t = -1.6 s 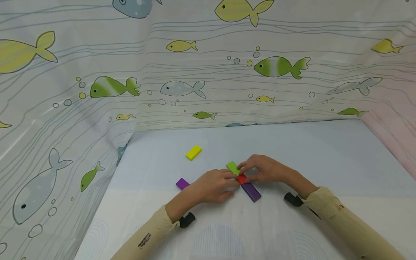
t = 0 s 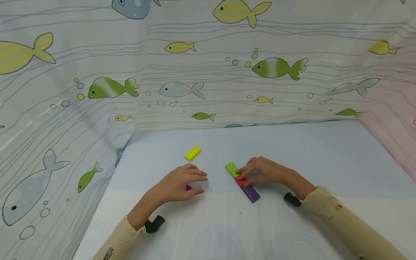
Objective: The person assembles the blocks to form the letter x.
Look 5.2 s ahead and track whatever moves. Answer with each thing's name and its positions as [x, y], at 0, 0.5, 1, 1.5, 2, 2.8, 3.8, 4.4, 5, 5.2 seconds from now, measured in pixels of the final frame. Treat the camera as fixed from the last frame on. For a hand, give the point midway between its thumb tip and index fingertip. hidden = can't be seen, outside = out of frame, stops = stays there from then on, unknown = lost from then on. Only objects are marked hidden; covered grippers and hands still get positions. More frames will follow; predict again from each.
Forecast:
bright purple block: [188, 188] [188, 188] [184, 188] [184, 188] [185, 189] [189, 187] [210, 190] [222, 189] [227, 186] [228, 187]
left hand: [201, 187] [189, 191] [182, 193] [180, 193] [180, 193] [186, 191] [208, 193] [220, 193] [225, 190] [226, 190]

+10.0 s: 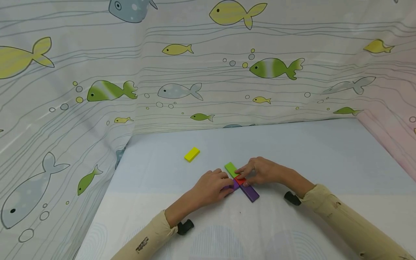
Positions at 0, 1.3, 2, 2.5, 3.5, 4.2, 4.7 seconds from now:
yellow block: [192, 155] [192, 155] [192, 155] [192, 154] [195, 155] [206, 157] [217, 159]
left hand: [229, 190] [197, 167] [188, 161] [187, 159] [189, 158] [200, 160] [211, 162]

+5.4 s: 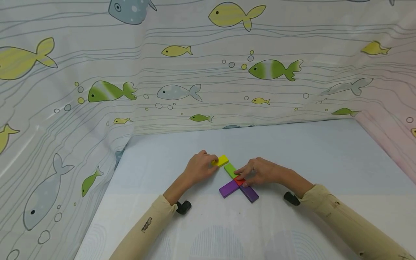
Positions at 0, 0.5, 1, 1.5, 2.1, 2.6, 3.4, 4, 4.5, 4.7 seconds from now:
yellow block: [220, 162] [223, 159] [227, 159] [234, 157] [242, 158] [245, 158] stops
left hand: [214, 165] [217, 164] [221, 162] [228, 160] [235, 160] [239, 162] [241, 163] [234, 165] [231, 170] [232, 174]

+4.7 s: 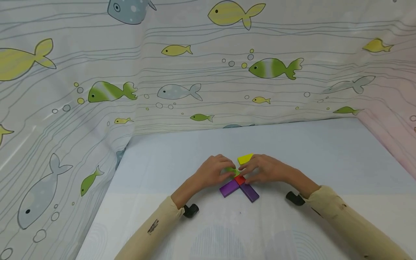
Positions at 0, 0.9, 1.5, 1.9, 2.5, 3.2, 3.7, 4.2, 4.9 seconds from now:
yellow block: [246, 159] [246, 159] [246, 159] [246, 160] [246, 159] [246, 160] [248, 162] [250, 169] [249, 173]
left hand: [232, 174] [236, 186] stops
right hand: [240, 181] [246, 174] [247, 170] [246, 164] [243, 162] [245, 162] [246, 164] [249, 171] [248, 176]

